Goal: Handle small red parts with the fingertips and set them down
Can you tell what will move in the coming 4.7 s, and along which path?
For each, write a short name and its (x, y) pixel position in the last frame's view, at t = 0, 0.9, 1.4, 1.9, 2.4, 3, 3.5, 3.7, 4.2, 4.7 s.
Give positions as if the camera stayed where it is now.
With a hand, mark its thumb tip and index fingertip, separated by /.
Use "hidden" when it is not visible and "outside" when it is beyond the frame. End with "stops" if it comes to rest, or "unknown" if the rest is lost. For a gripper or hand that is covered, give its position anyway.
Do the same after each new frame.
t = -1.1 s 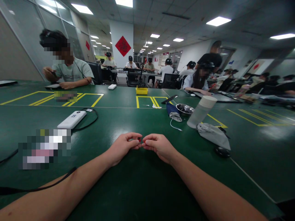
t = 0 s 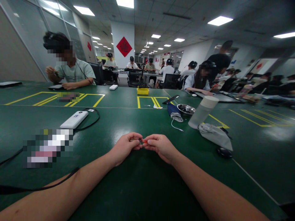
left hand: (141, 142)/(143, 138) (141, 142)/(143, 139) (140, 143)/(143, 139) (141, 143)/(143, 138) (141, 145)/(144, 139) (141, 143)/(142, 138) (143, 143)/(139, 143) (143, 144)/(140, 144) (143, 145)/(141, 143) (144, 146)/(142, 141)
right hand: (146, 142)/(146, 141) (146, 144)/(146, 142) (146, 144)/(146, 142) (146, 144)/(147, 141) (146, 144)/(145, 141) (146, 141)/(145, 140) (146, 143)/(145, 142) (146, 143)/(145, 142) (146, 141)/(145, 141) (144, 148)/(144, 141)

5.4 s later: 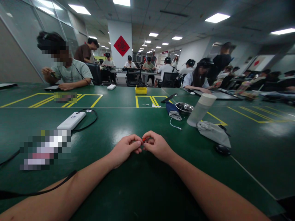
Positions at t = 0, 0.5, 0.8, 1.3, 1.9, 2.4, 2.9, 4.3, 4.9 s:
small red part: (144, 139) (142, 141) (143, 141) (140, 141) (141, 141) (141, 142) (141, 143) (140, 140) (139, 145)
small black and silver part: hidden (142, 144) (143, 142) (142, 144) (143, 141) (143, 142) (143, 142) (143, 139) (135, 136)
left hand: (142, 143)/(142, 144) (141, 144)/(141, 140) (140, 142)/(141, 138) (140, 142)/(142, 140) (140, 142)/(141, 140) (141, 143)/(140, 143) (141, 143)/(140, 143) (140, 142)/(139, 139) (139, 144)/(141, 143)
right hand: (144, 145)/(143, 140) (145, 146)/(139, 142) (145, 145)/(142, 142) (143, 148)/(142, 141) (144, 145)/(142, 141) (144, 145)/(142, 142) (144, 145)/(142, 143) (146, 140)/(144, 137) (147, 134)/(146, 138)

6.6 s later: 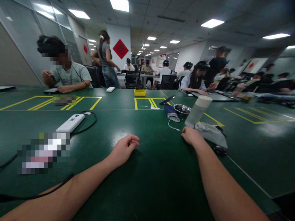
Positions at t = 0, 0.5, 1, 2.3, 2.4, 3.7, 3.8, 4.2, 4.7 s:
small red part: hidden hidden hidden (138, 149) (137, 153) (140, 145) (139, 145) (141, 143) (141, 142)
right hand: (182, 135)/(182, 133) (189, 135)/(186, 132) (189, 135)/(186, 133) (148, 147)/(142, 146) (147, 149)/(140, 148) (143, 147)/(141, 146) (143, 146)/(142, 144) (144, 145)/(144, 142) (144, 143)/(144, 141)

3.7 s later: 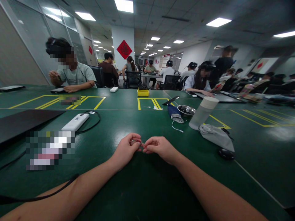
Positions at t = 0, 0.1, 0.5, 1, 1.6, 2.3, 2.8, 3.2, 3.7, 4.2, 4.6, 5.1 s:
left hand: (140, 143)/(141, 138) (140, 143)/(141, 138) (141, 142)/(144, 139) (142, 145)/(145, 140) (141, 146)/(144, 140) (141, 147)/(145, 141) stops

